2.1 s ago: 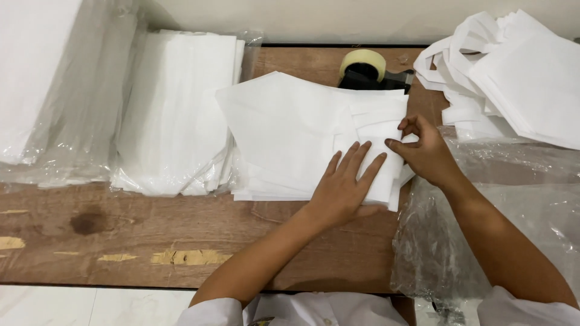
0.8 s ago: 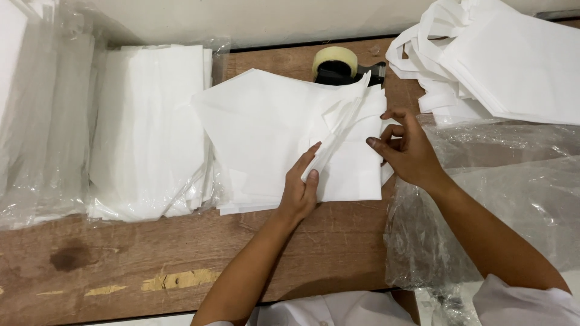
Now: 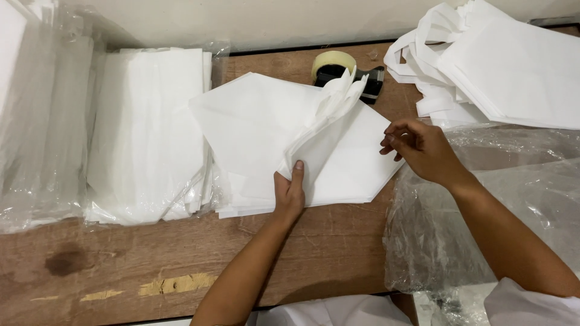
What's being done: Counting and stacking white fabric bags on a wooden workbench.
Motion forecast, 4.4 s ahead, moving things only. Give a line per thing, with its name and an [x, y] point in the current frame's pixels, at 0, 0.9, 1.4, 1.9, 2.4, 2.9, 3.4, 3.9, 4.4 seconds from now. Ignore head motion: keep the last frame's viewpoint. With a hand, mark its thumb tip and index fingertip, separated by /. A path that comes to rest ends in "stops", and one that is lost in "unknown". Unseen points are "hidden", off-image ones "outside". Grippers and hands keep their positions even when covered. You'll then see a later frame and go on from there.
stack of white fabric bags: [276, 143] [296, 167] stops
white fabric bag with handles: [514, 72] [514, 72] [546, 64] [547, 66] [550, 70] [402, 105] [362, 82] [310, 109] [303, 143]
left hand: [298, 170]/[306, 160] [350, 208]/[352, 170] [352, 209]/[354, 170] [361, 199]/[353, 166] [371, 113]/[381, 87] [251, 68]/[257, 60] [212, 77]/[211, 72] [205, 84]/[173, 62] [219, 118]/[218, 111]
right hand: [390, 140]/[386, 135] [500, 111]/[514, 91] [538, 112]/[533, 103] unknown

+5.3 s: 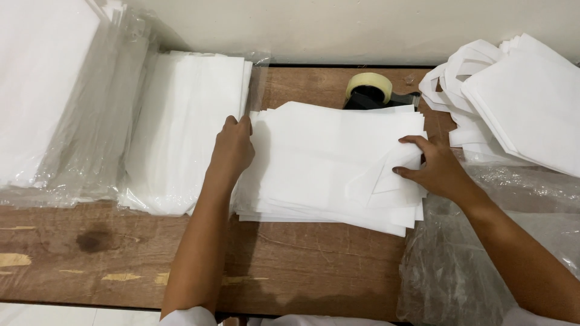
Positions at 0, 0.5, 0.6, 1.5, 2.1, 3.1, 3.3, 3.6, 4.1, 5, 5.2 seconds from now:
white fabric bag with handles: [535, 109] [535, 109] [535, 109] [535, 109] outside outside outside outside [565, 130] [359, 151] [338, 167]
left hand: [242, 143]/[246, 136] [248, 148]/[253, 123] [263, 144]/[268, 119] [449, 155]/[478, 139] [504, 165]/[536, 140] outside outside outside outside [280, 85]/[274, 71] [275, 111]/[273, 97]
right hand: [399, 171]/[402, 139] [396, 173]/[400, 141] [402, 172]/[412, 133] [528, 162]/[534, 137] [545, 168]/[536, 149] outside outside outside outside [439, 159]/[456, 128] [401, 173]/[398, 158]

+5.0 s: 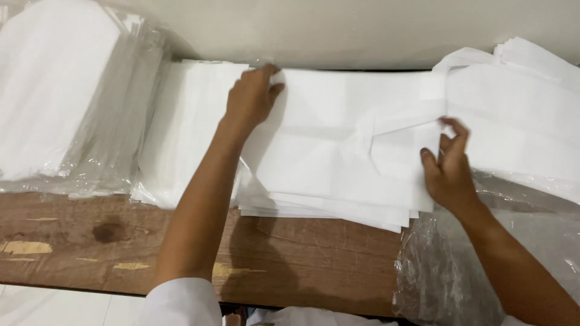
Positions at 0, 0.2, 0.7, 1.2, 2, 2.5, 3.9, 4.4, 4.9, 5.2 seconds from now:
white fabric bag with handles: [344, 140] [330, 158] [330, 160] [336, 163] [359, 155] [359, 155] [359, 155] [359, 155] [359, 155] hidden
white fabric bag with handles: [521, 122] [521, 122] [521, 122] [521, 122] [521, 122] [521, 122] outside outside [429, 91] [350, 137]
left hand: [278, 85]/[273, 73] [275, 110]/[274, 98] [278, 117]/[277, 114] [285, 117]/[287, 109] [436, 146]/[458, 142] [444, 146]/[450, 147] outside outside outside/[310, 6] [295, 60]/[282, 65]
right hand: [428, 153]/[443, 123] [395, 169]/[392, 154] [387, 178]/[387, 170] [392, 177]/[394, 173] [501, 174]/[506, 171] [522, 175]/[520, 170] outside outside [573, 138]/outside [428, 171]/[428, 147]

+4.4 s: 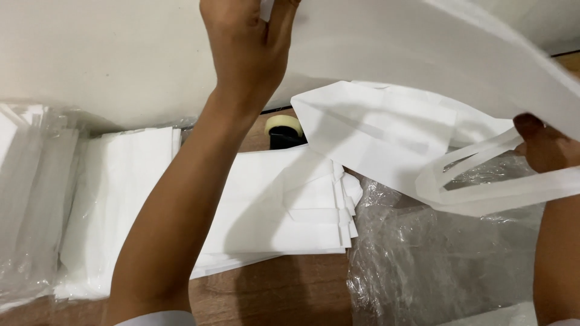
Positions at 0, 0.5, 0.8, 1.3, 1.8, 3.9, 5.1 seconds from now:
white fabric bag with handles: [426, 54] [313, 123] [267, 174] [266, 203] [264, 201] hidden hidden
white fabric bag with handles: [376, 134] [376, 134] [376, 134] [376, 134] [376, 134] [253, 152] [253, 214]
left hand: outside/[262, 15] [196, 58]/[181, 78] [199, 117]/[190, 124] [217, 160]/[209, 160] [215, 156]/[212, 155] [195, 106]/[184, 87] [235, 210]/[228, 185]
right hand: [519, 121]/[524, 139] [439, 136]/[475, 113] [341, 190]/[336, 168] [318, 211]/[320, 196] [346, 192]/[344, 185] [356, 157]/[378, 107] [287, 199]/[320, 159]

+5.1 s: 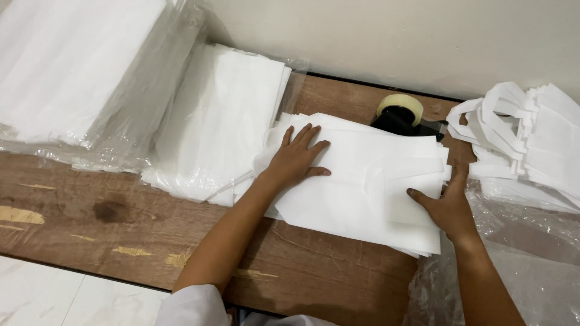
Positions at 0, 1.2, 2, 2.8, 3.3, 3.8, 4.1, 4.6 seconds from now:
stack of white fabric bags: [349, 183] [349, 183] [349, 183] [444, 133] [273, 215] [237, 230] [238, 224] [240, 223]
left hand: [331, 172]/[327, 144] [332, 173]/[327, 146] [333, 172]/[327, 145] [348, 159]/[340, 65] [206, 221]/[181, 183] [171, 231]/[144, 208] [169, 212]/[145, 199] [164, 208]/[123, 200]
right hand: [405, 185]/[452, 159] [410, 198]/[440, 184] [410, 199]/[431, 177] unknown

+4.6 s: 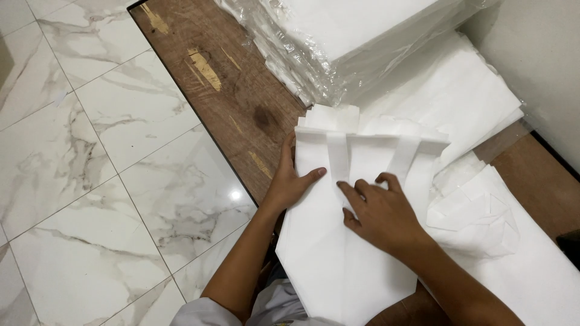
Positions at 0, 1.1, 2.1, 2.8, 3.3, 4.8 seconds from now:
stack of white fabric bags: [353, 217] [356, 220] [357, 222] [393, 240] [467, 284] [457, 281]
left hand: [326, 164]/[293, 127] [327, 142]/[338, 136] [314, 144]/[295, 117] [370, 175]/[367, 147] [486, 203]/[476, 174] [484, 174]/[508, 177]
right hand: [344, 214]/[341, 187] [342, 265]/[322, 236] [358, 224]/[368, 219] [408, 262]/[418, 249] [485, 282]/[493, 265] [457, 286]/[473, 292]

